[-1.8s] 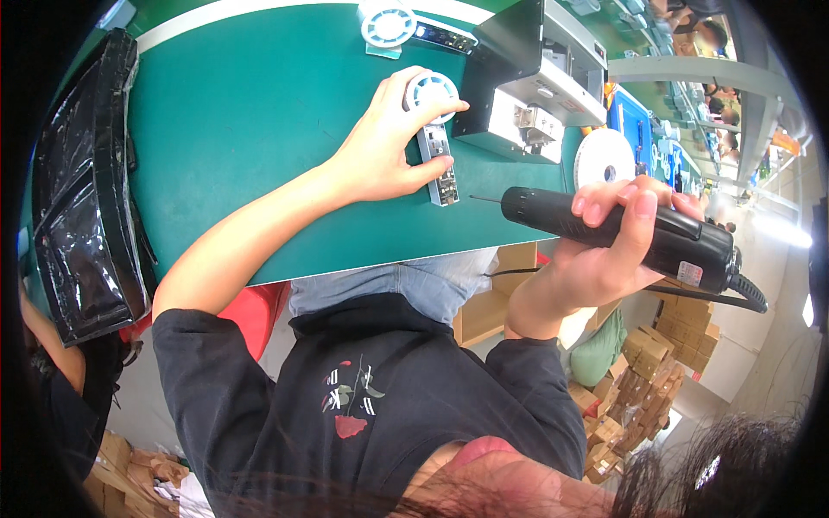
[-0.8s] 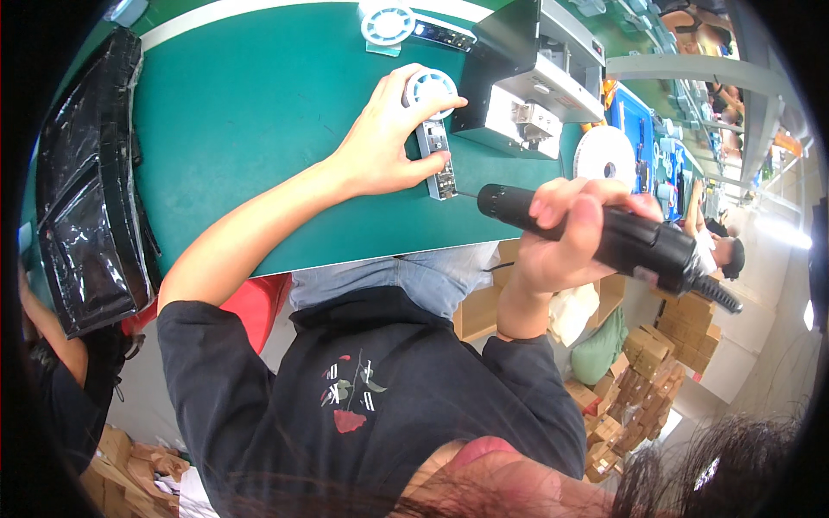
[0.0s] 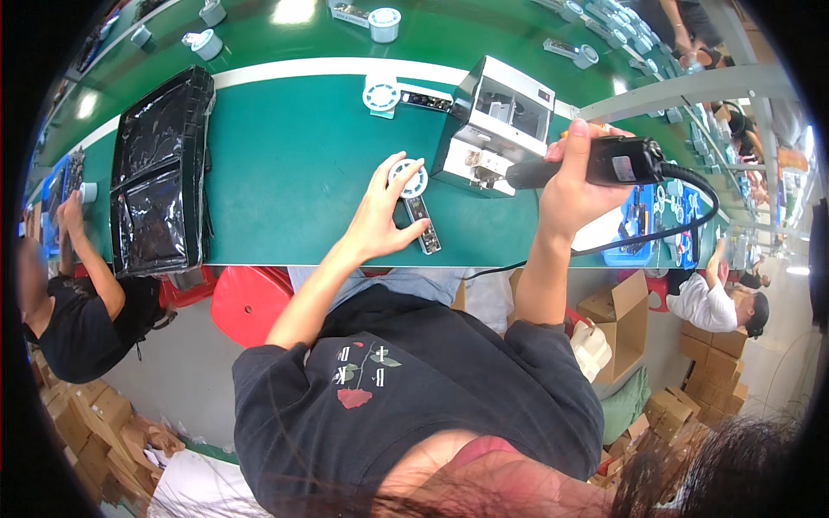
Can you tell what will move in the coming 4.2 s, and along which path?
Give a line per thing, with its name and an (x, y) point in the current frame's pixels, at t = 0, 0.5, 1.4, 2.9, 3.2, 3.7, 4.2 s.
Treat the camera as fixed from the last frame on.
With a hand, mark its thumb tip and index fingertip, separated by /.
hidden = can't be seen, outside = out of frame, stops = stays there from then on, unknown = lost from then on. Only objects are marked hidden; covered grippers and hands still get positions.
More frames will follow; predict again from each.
black electric screwdriver: (593, 163) (527, 189) (474, 196) (500, 254) (501, 246) (506, 251) (511, 249)
light blue handheld fan: (414, 203) (421, 207) (426, 205) (383, 160) outside (460, 11) (473, 6)
light blue handheld fan: (369, 21) (369, 21) (369, 21) (369, 21) (369, 21) (369, 21) (417, 17)
left hand: (422, 218)/(420, 161) (429, 224)/(415, 169) (434, 225)/(413, 164) (379, 182)/(356, 104) outside (410, 10)/(443, 2) (420, 25)/outside
right hand: (569, 118)/(603, 121) (498, 149)/(545, 139) (439, 167)/(487, 140) (479, 245)/(492, 232) (482, 234)/(493, 224) (484, 236)/(493, 227) (494, 233)/(500, 225)

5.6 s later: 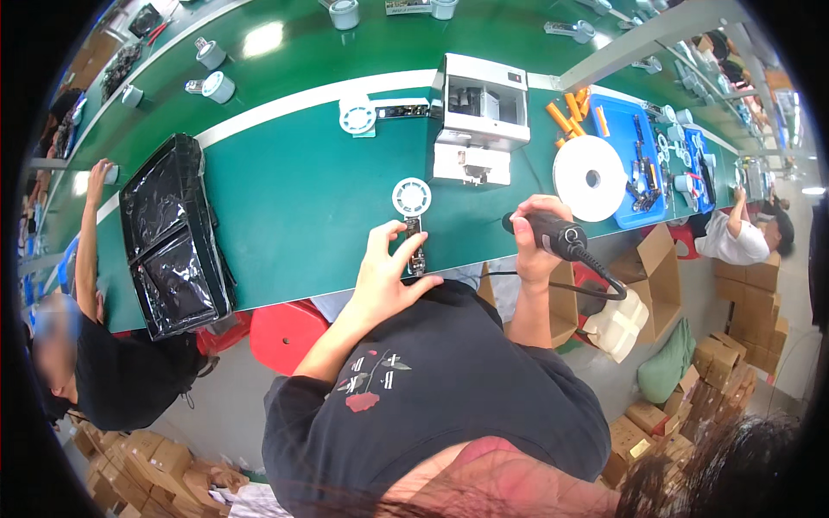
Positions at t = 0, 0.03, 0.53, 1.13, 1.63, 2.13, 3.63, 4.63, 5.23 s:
black electric screwdriver: (547, 233) (547, 233) (549, 224) (590, 183) (549, 184) (495, 190) (581, 157) (498, 228) (495, 230)
light blue handheld fan: (413, 223) (414, 222) (416, 219) (415, 219) (422, 212) (425, 210) (417, 199) (413, 182) (413, 182)
left hand: (431, 269)/(421, 228) (431, 272)/(423, 233) (430, 274)/(425, 240) (432, 272)/(428, 235) (438, 262)/(433, 228) (439, 260)/(436, 229) (432, 250)/(432, 219) (436, 229)/(434, 200) (436, 229)/(435, 199)
right hand: (513, 218)/(536, 202) (512, 217)/(536, 201) (516, 207)/(536, 191) (581, 151)/(594, 142) (520, 153)/(540, 143) (465, 166)/(480, 149) (577, 116)/(587, 114) (479, 210)/(497, 189) (475, 211)/(496, 190)

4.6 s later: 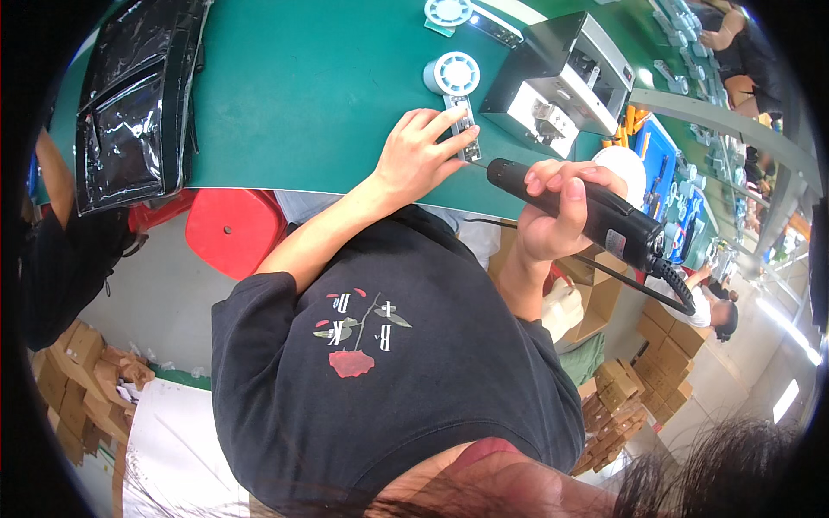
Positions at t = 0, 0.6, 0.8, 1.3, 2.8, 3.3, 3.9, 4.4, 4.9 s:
black electric screwdriver: (578, 206) (578, 208) (580, 206) (578, 206) (653, 202) (617, 188) (595, 194) (592, 193) (586, 193)
right hand: (569, 179)/(593, 168) (570, 178)/(594, 169) (573, 180)/(596, 171) (569, 182)/(596, 171) (667, 169)/(674, 171) (619, 155)/(636, 155) (588, 158)/(609, 155) (583, 157)/(605, 155) (559, 158)/(583, 155)

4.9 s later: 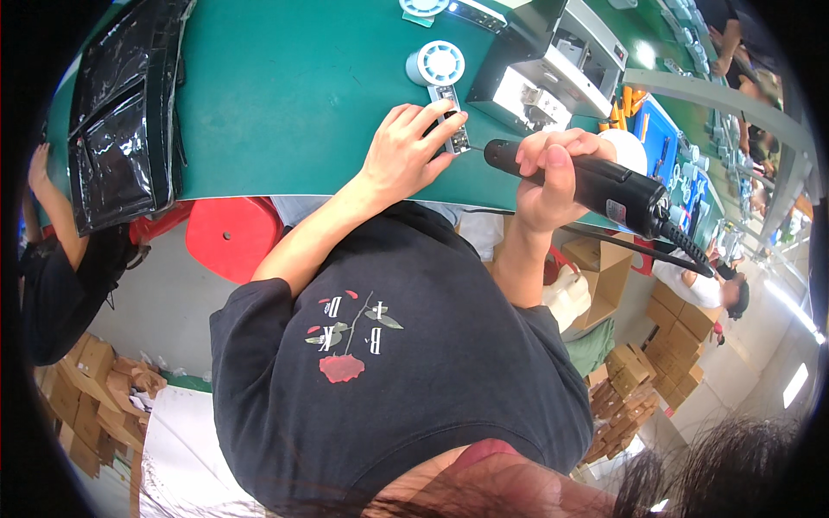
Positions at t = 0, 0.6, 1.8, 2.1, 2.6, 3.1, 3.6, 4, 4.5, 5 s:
black electric screwdriver: (579, 180) (651, 145) (553, 76) (548, 78) (549, 83) (635, 174) (540, 206) (535, 199) (532, 200) (538, 195)
light blue handheld fan: (443, 92) (443, 91) (447, 93) (447, 92) (447, 93) (445, 88) (422, 80) outside outside outside
left hand: (449, 152)/(465, 116) (447, 153)/(459, 124) (445, 152)/(459, 127) (446, 151)/(460, 125) (450, 153)/(462, 126) (460, 146)/(463, 112) (408, 117)/(421, 87) outside outside unknown
right hand: (548, 144)/(574, 139) (648, 102)/(666, 110) (498, 27)/(540, 25) (492, 34)/(525, 29) (484, 48)/(523, 37) (643, 137)/(656, 131) (526, 184)/(530, 184) (524, 176)/(529, 181) (523, 177)/(528, 184) (529, 171)/(530, 178)

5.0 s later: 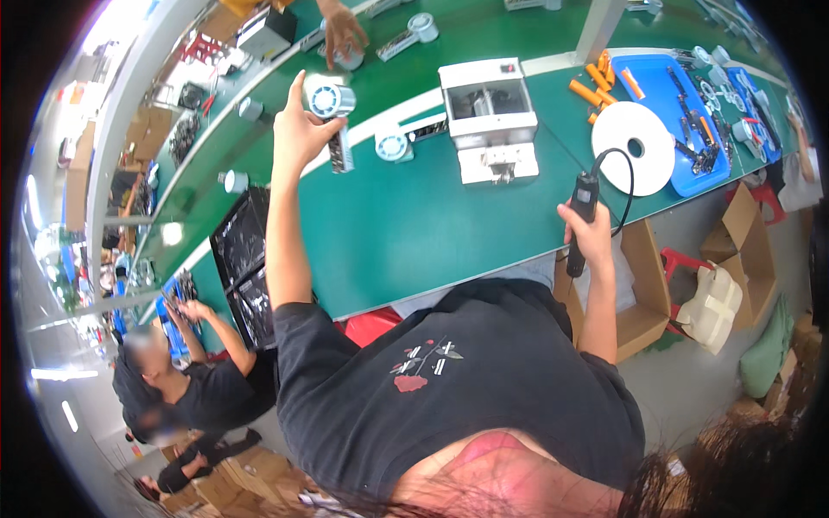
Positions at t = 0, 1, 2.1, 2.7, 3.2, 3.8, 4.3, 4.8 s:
black electric screwdriver: (582, 221) (584, 222) (533, 119) (482, 212) (475, 211) (474, 217) (467, 231) (459, 247)
light blue handheld fan: (333, 122) (462, 232) stops
left hand: (339, 122)/(301, 73) (473, 250)/(441, 200) (477, 245)/(433, 205) (479, 244)/(434, 204) (480, 245)/(434, 205) (479, 244)/(434, 206) (477, 245)/(438, 205) (478, 242)/(439, 201)
right hand: (559, 207)/(567, 211) (563, 208)/(569, 208) (494, 104)/(513, 98) (452, 206)/(469, 178) (445, 208)/(462, 177) (438, 221)/(453, 196) (440, 245)/(447, 229) (438, 265)/(438, 248)

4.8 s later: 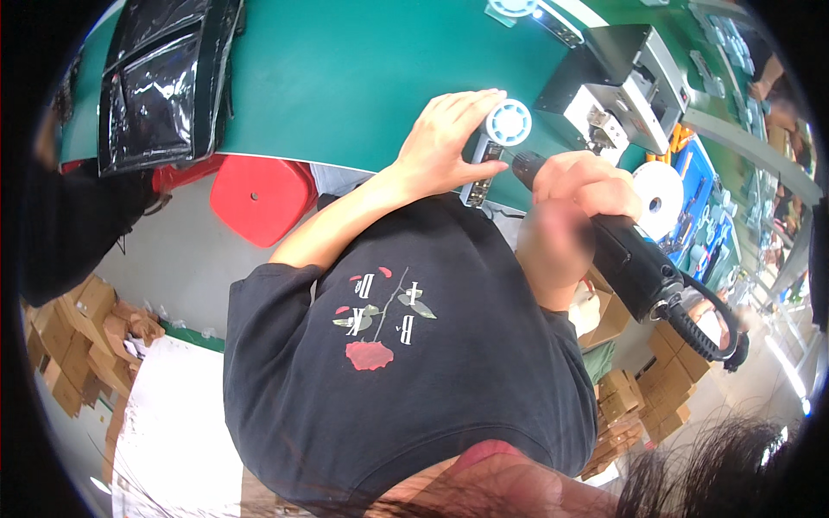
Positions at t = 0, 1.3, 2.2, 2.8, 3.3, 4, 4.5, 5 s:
black electric screwdriver: (598, 233) (667, 213) (606, 240) (586, 246) (702, 226) (631, 250) (618, 240) (616, 238)
light blue handheld fan: (494, 148) (486, 108) stops
left hand: (497, 163)/(506, 96) (492, 148)/(474, 53) (499, 149)/(473, 55) (501, 150)/(465, 51) (498, 139)/(472, 51) stops
right hand: (530, 209)/(567, 206) (667, 174)/(687, 182) (574, 199)/(617, 203) (539, 198)/(580, 206) (713, 191)/(729, 199) (631, 223)/(663, 224) (601, 207)/(638, 210) (598, 205)/(638, 210)

